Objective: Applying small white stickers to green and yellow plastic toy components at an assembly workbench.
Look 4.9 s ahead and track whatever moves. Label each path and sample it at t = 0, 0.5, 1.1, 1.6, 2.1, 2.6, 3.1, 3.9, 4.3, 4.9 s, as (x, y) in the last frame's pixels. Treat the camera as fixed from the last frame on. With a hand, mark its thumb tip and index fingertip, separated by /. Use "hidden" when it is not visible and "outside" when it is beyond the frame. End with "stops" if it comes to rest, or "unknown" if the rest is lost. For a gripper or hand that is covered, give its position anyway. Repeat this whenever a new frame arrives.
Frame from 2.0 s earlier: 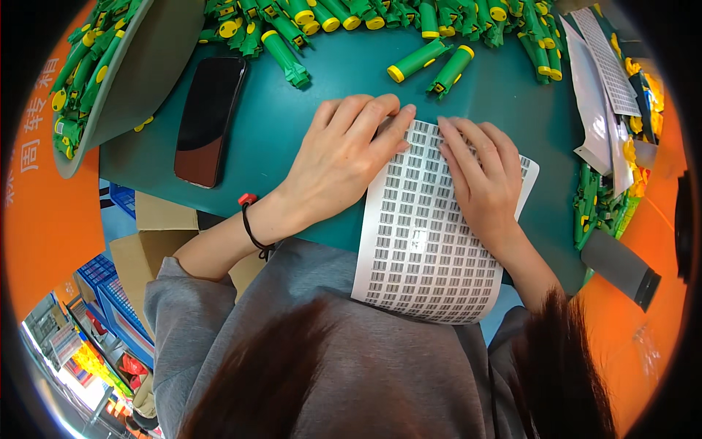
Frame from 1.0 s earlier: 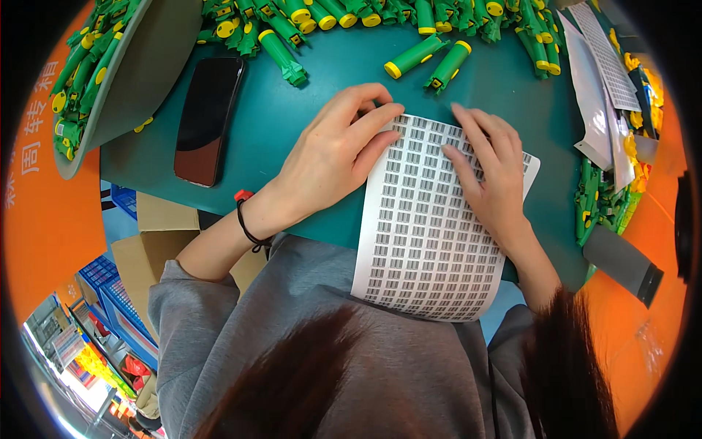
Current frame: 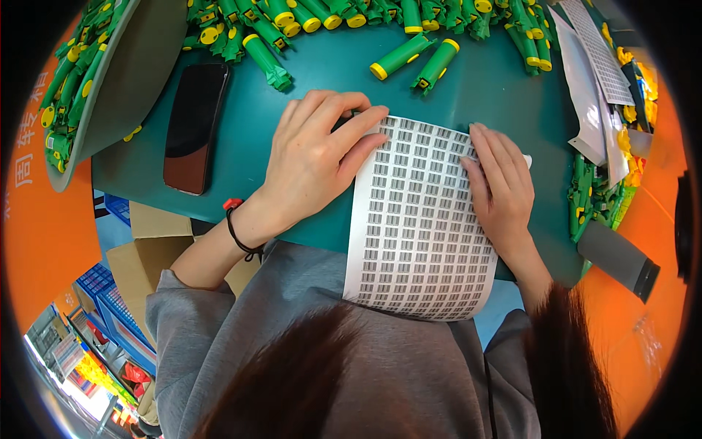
green toy tube with yellow cap: (437, 65) (437, 65) (437, 65) (437, 65) (440, 66) (475, 96) (432, 160) (435, 165) (435, 167) (440, 177)
small white barcode sticker: hidden hidden hidden hidden hidden hidden (386, 121) (447, 169) (446, 169) (450, 176)
left hand: (376, 140)/(378, 114) (373, 140)/(380, 115) (372, 138)/(377, 114) (374, 137)/(379, 115) (380, 136)/(381, 113) (373, 128)/(375, 120) (371, 125)/(372, 116) (433, 163)/(427, 152) (433, 162)/(425, 151) (454, 170)/(447, 178)
right hand: (473, 158)/(475, 131) (487, 171)/(489, 145) (499, 182)/(504, 153) (513, 177)/(519, 148) (463, 85)/(439, 62) (474, 130)/(469, 97) (445, 178)/(445, 143) (444, 182)/(447, 143) (441, 187)/(446, 145) (446, 191)/(461, 128)

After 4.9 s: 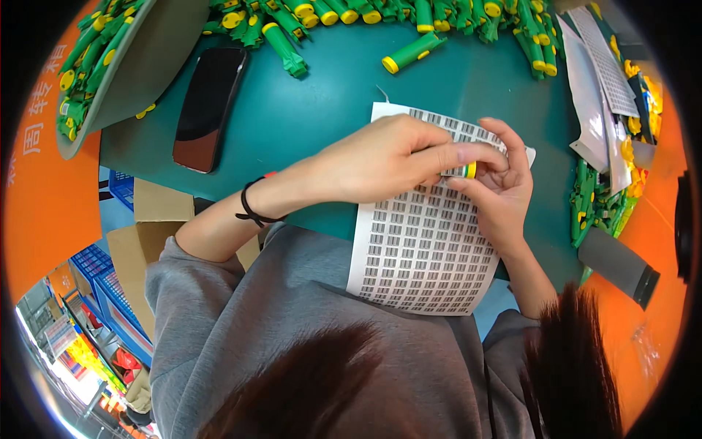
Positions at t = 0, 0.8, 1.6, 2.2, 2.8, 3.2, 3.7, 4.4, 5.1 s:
green toy tube with yellow cap: (448, 169) (81, 54) hidden hidden hidden hidden hidden hidden hidden
green toy tube with yellow cap: (412, 53) (466, 74) (449, 137) (446, 142) (450, 145) (438, 125) hidden hidden hidden
green toy tube with yellow cap: outside outside outside outside outside outside outside (488, 155) (451, 155)
small white barcode sticker: hidden hidden (421, 106) (469, 148) (462, 145) hidden hidden hidden hidden
small white barcode sticker: hidden hidden hidden hidden hidden hidden hidden (433, 114) (469, 158)
right hand: (452, 184)/(469, 125) (463, 90)/(466, 65) (462, 161)/(467, 128) (460, 165)/(467, 130) (460, 168)/(465, 133) (465, 152)/(486, 93) (443, 6)/outside (484, 170)/(489, 149) (462, 178)/(468, 139)

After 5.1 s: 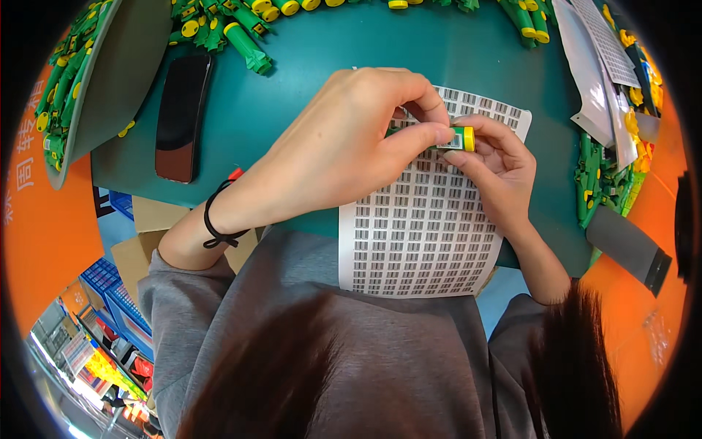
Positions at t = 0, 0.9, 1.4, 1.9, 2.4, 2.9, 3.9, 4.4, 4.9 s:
green toy tube with yellow cap: hidden hidden hidden outside (469, 140) (450, 126) (444, 138) (445, 139) (411, 113)
small white barcode sticker: hidden hidden hidden hidden (435, 93) (435, 92) (461, 141) (463, 143) hidden
left hand: (437, 135)/(431, 126) (453, 142)/(435, 133) unknown
right hand: (450, 160)/(453, 117) (457, 154)/(460, 119) outside outside (479, 148)/(478, 118) (465, 144)/(466, 110) (457, 156)/(456, 115) (458, 159)/(458, 119) (456, 151)/(461, 89)

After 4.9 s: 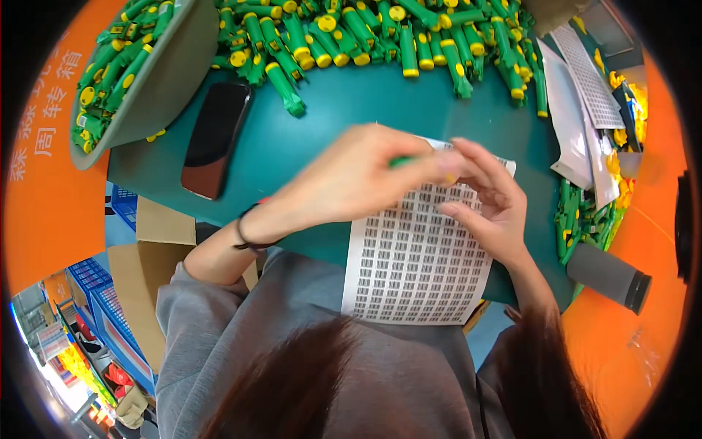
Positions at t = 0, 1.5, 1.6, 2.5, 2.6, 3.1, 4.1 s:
green toy tube with yellow cap: (456, 68) (445, 186) (445, 187) (450, 186) (450, 186) (433, 138) hidden
small white barcode sticker: hidden (461, 155) (463, 173) (468, 189) (468, 189) hidden hidden
left hand: (440, 162)/(432, 160) (446, 155)/(447, 146) (448, 167)/(449, 159) (456, 185)/(456, 172) (457, 186)/(456, 172) (422, 128)/(426, 131) (446, 152)/(449, 140)
right hand: (447, 195)/(454, 146) (460, 209)/(471, 181) (459, 207)/(468, 177) (461, 208)/(471, 173) (461, 208)/(471, 173) (472, 167)/(482, 124) (502, 175)/(504, 158)

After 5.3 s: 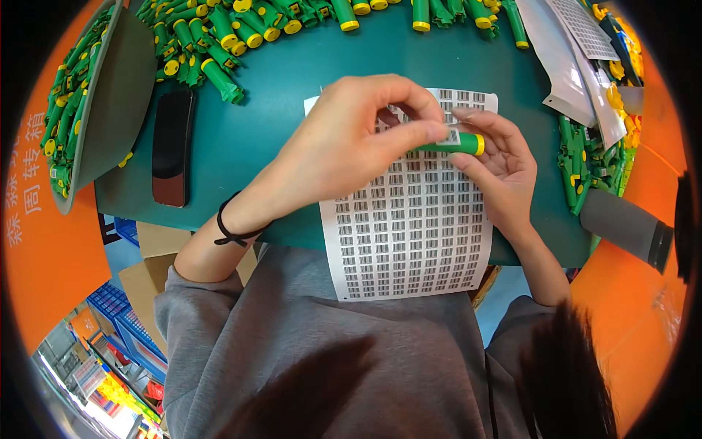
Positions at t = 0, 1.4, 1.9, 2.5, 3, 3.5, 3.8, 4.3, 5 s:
green toy tube with yellow cap: (444, 143) (391, 114) hidden hidden hidden hidden hidden hidden hidden
green toy tube with yellow cap: (421, 11) (421, 11) (440, 21) (442, 157) (438, 144) (432, 148) (432, 150) (434, 152) (432, 189)
small white barcode sticker: hidden hidden hidden (449, 98) (442, 81) (457, 152) (456, 154) (454, 155) hidden
left hand: (433, 129)/(430, 124) (426, 113)/(408, 123) unknown
right hand: (456, 161)/(466, 115) (454, 135)/(453, 84) (454, 33)/(434, 11) (459, 169)/(456, 141) (458, 167)/(456, 131) (451, 169)/(450, 132) (451, 169)/(449, 133) (449, 175)/(448, 136) (478, 72)/(341, 63)

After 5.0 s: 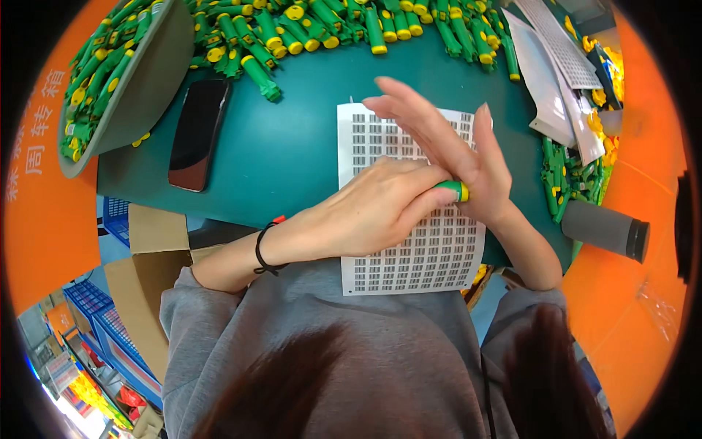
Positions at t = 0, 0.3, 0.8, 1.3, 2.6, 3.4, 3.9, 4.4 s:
gray-green plastic basin: (124, 75) (124, 75) (124, 75) (120, 66) (186, 344) (160, 358) (108, 224) (124, 93)
green toy tube with yellow cap: (444, 192) (330, 164) hidden hidden hidden hidden hidden hidden
left hand: (442, 201)/(443, 184) (341, 160)/(341, 129) (59, 147)/(62, 147) (94, 131)/(107, 120) (163, 346)/(153, 349) (123, 389)/(116, 382) (92, 297)/(84, 281) (69, 175)/(66, 176)
right hand: (491, 102)/(384, 83) (403, 94)/(353, 72) (320, 99)/(305, 72) (305, 159)/(289, 122) (299, 174)/(273, 160) (439, 135)/(425, 110) (470, 118)/(463, 102) (495, 113)/(492, 98)

